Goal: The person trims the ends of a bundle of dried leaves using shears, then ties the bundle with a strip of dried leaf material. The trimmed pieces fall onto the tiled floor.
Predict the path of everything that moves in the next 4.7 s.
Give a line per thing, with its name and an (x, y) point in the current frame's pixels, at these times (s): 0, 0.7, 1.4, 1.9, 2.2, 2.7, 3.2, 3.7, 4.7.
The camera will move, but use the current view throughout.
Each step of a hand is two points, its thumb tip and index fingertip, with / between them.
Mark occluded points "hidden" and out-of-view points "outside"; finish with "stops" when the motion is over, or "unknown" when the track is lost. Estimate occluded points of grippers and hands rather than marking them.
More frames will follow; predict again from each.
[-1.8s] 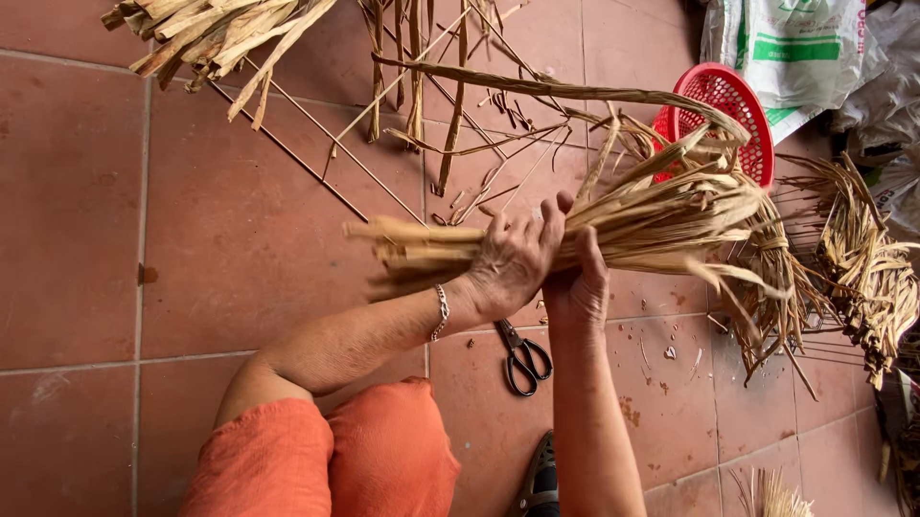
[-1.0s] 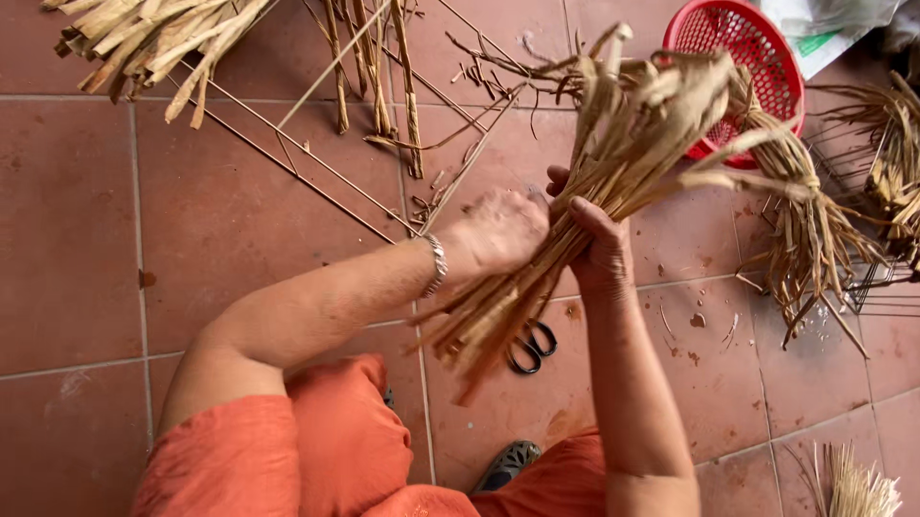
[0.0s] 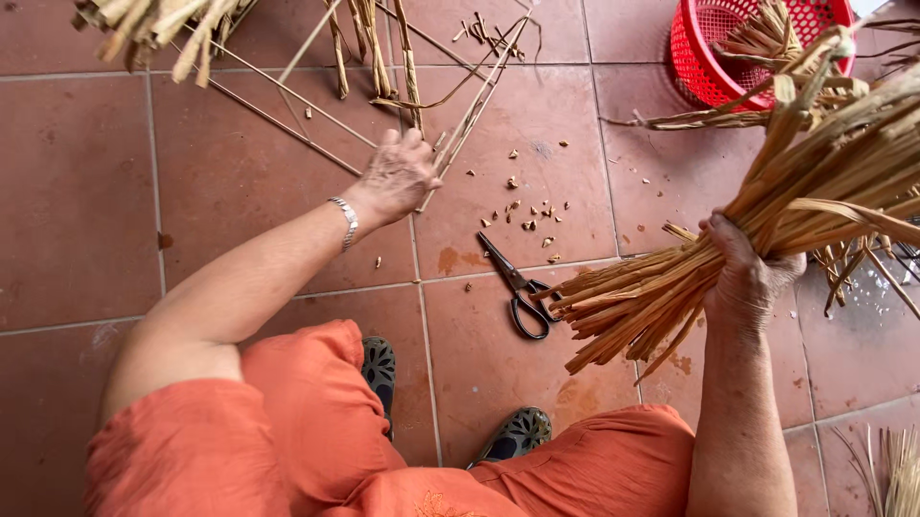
large bundle of dried leaves: (747, 237) (780, 225) (359, 295) (353, 286) (338, 283) (296, 265) (269, 297) stops
black shears: (517, 284) (517, 284) (517, 284) (517, 284) (517, 284) (515, 289) (518, 285) (523, 298) (457, 326)
wire frame draped with dried leaves: (359, 79) (436, 123) stops
small bunch of dried leaf strips: hidden hidden hidden hidden hidden hidden hidden (420, 276) (422, 318)
left hand: (435, 186)/(421, 179) (553, 209)/(557, 204) (455, 375)/(455, 364) (394, 334)/(367, 244) (406, 326)/(375, 241) (306, 287)/(304, 246) (331, 281)/(310, 239) (447, 277)/(447, 269) (446, 302)/(447, 311)
right hand: (715, 218)/(742, 202) (728, 229)/(763, 217) (362, 297)/(340, 276) (379, 296)/(350, 249) (472, 257)/(474, 226) (524, 306)/(531, 285) (526, 308)/(541, 292) (520, 308)/(519, 309) (460, 346)/(444, 346)

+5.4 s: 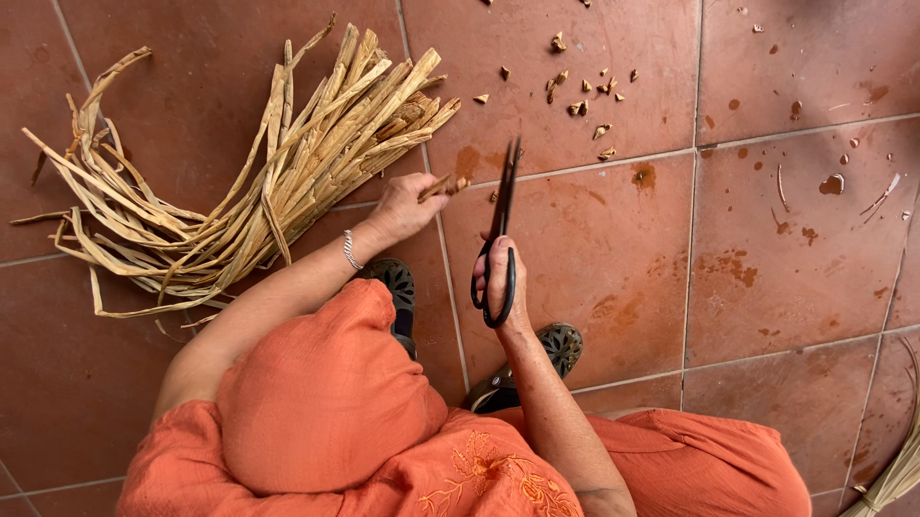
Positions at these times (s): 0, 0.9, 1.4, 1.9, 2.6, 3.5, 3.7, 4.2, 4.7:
black shears: (499, 244) (505, 235) (507, 233) (509, 235) (496, 233) (474, 240) (489, 237) (479, 237) (466, 238)
small bunch of dried leaf strips: (431, 192) (451, 219) (458, 227) (461, 240) (365, 129) (434, 175) (431, 172) (388, 151) (404, 174)
left hand: (445, 198)/(436, 200) (463, 196)/(461, 204) (459, 193)/(446, 208) (472, 213)/(471, 213) (407, 93)/(400, 92) (461, 182)/(453, 176) (449, 165)/(434, 168) (423, 141)/(413, 136) (449, 170)/(440, 164)
right hand: (502, 239)/(480, 237) (469, 243)/(488, 222) (468, 249)/(490, 218) (469, 248)/(494, 222) (480, 236)/(481, 224) (477, 240)/(464, 235) (497, 231)/(470, 234) (488, 234)/(467, 235) (477, 238)/(457, 229)

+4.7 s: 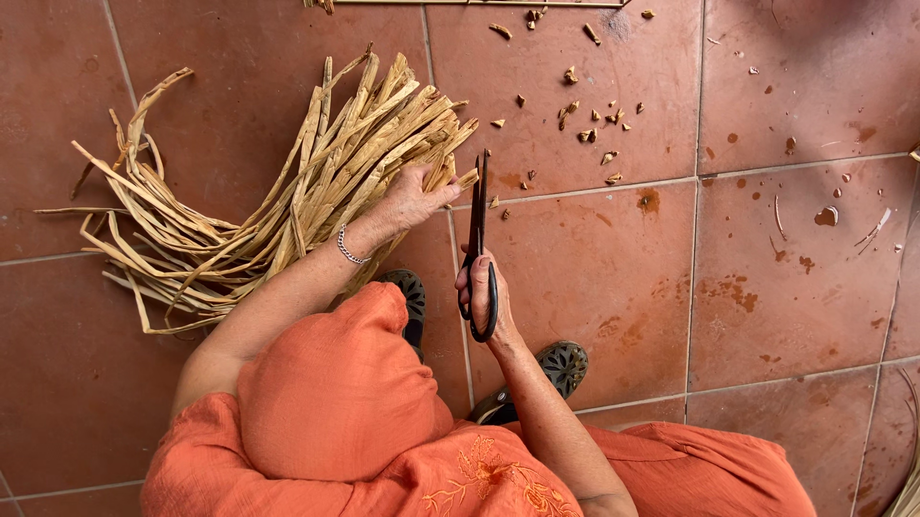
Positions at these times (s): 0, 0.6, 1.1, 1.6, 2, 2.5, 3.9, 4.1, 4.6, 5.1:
black shears: (477, 254) (489, 253) (484, 251) (483, 247) (486, 247) (497, 246) (483, 243) (485, 242) (490, 248) (481, 249)
small bunch of dried leaf strips: (417, 194) (423, 198) (366, 129) (412, 187) (416, 197) (403, 181) (422, 183) (426, 186) (412, 175) (416, 169)
left hand: (460, 191)/(451, 186) (466, 192)/(454, 195) (391, 105)/(382, 90) (444, 190)/(441, 192) (453, 204)/(447, 201) (435, 156)/(436, 155) (440, 193)/(439, 184) (443, 200)/(442, 186) (440, 164)/(442, 156) (445, 165)/(431, 152)

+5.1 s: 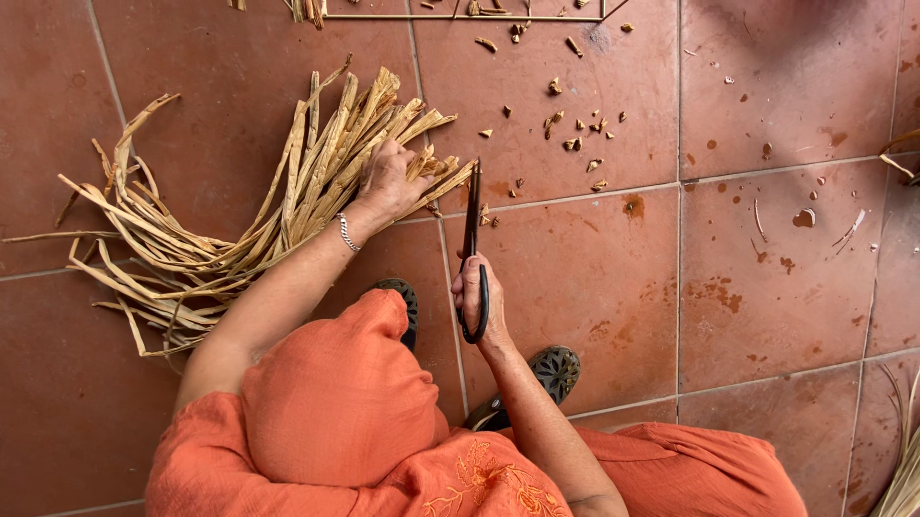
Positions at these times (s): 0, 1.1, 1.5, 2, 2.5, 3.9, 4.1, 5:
black shears: (471, 257) (491, 256) (470, 257) (469, 255) (485, 256) (484, 255) (483, 254) (475, 250)
small bunch of dried leaf strips: (405, 180) (402, 176) (412, 175) (423, 194) (411, 174) (427, 180) (427, 184) (426, 197)
left hand: (435, 175)/(420, 162) (437, 169)/(417, 144) (445, 175)/(434, 167) (451, 206)/(445, 203) (439, 173)/(428, 167) (449, 190)/(438, 174) (444, 192)/(432, 189) (454, 208)/(447, 206)
right hand: (473, 258)/(460, 254) (494, 252)/(473, 257) (471, 258)/(459, 255) (466, 258)/(460, 254) (490, 252)/(469, 260) (487, 253)/(469, 258) (488, 251)/(469, 253) (468, 256)/(468, 254)

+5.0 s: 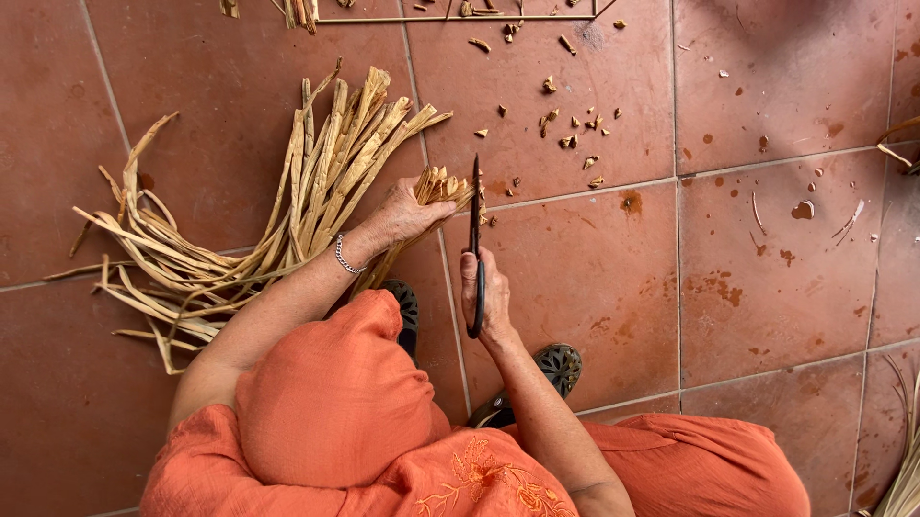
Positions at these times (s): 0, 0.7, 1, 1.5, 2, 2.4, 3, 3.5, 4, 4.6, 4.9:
small bunch of dried leaf strips: (424, 198) (390, 247) stops
left hand: (453, 209)/(446, 207) (452, 230)/(427, 197) (397, 154)/(392, 155) (446, 205)/(442, 206) (437, 193)/(434, 203) (418, 148)/(411, 154) (440, 208)/(433, 209) (415, 177)/(405, 169) (430, 203)/(427, 205) (437, 216)/(428, 216) (411, 159)/(405, 158)
right hand: (468, 256)/(468, 254) (483, 250)/(471, 251) (467, 259)/(459, 247) (461, 259)/(455, 251) (489, 253)/(470, 254) (475, 256)/(464, 249) (467, 254)/(462, 255) (478, 252)/(466, 250) (464, 253)/(460, 244) (483, 248)/(466, 254) (480, 253)/(468, 251)

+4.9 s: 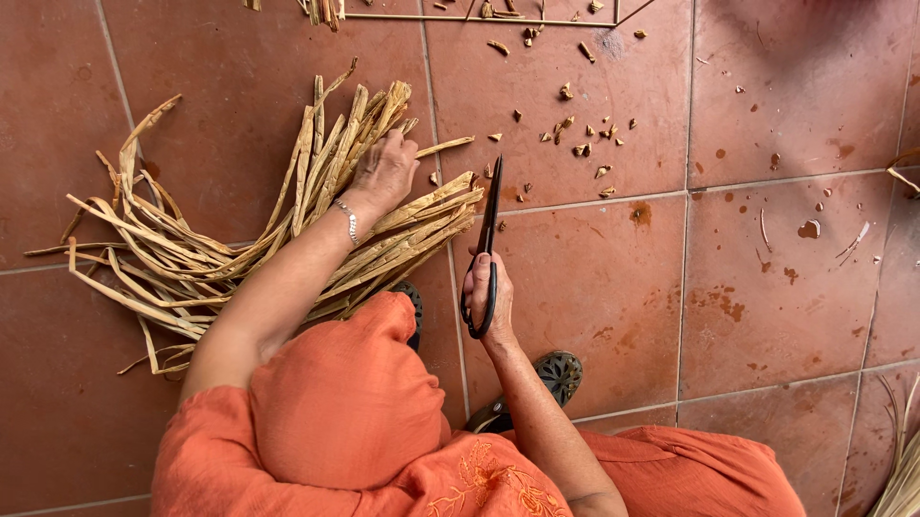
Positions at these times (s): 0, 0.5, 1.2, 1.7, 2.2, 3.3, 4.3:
left hand: (418, 156)/(412, 156) (427, 194)/(430, 199) (419, 180)/(419, 187) (412, 159)/(412, 169) (433, 199)/(429, 204) (415, 184)/(405, 187) (445, 214)/(435, 209)

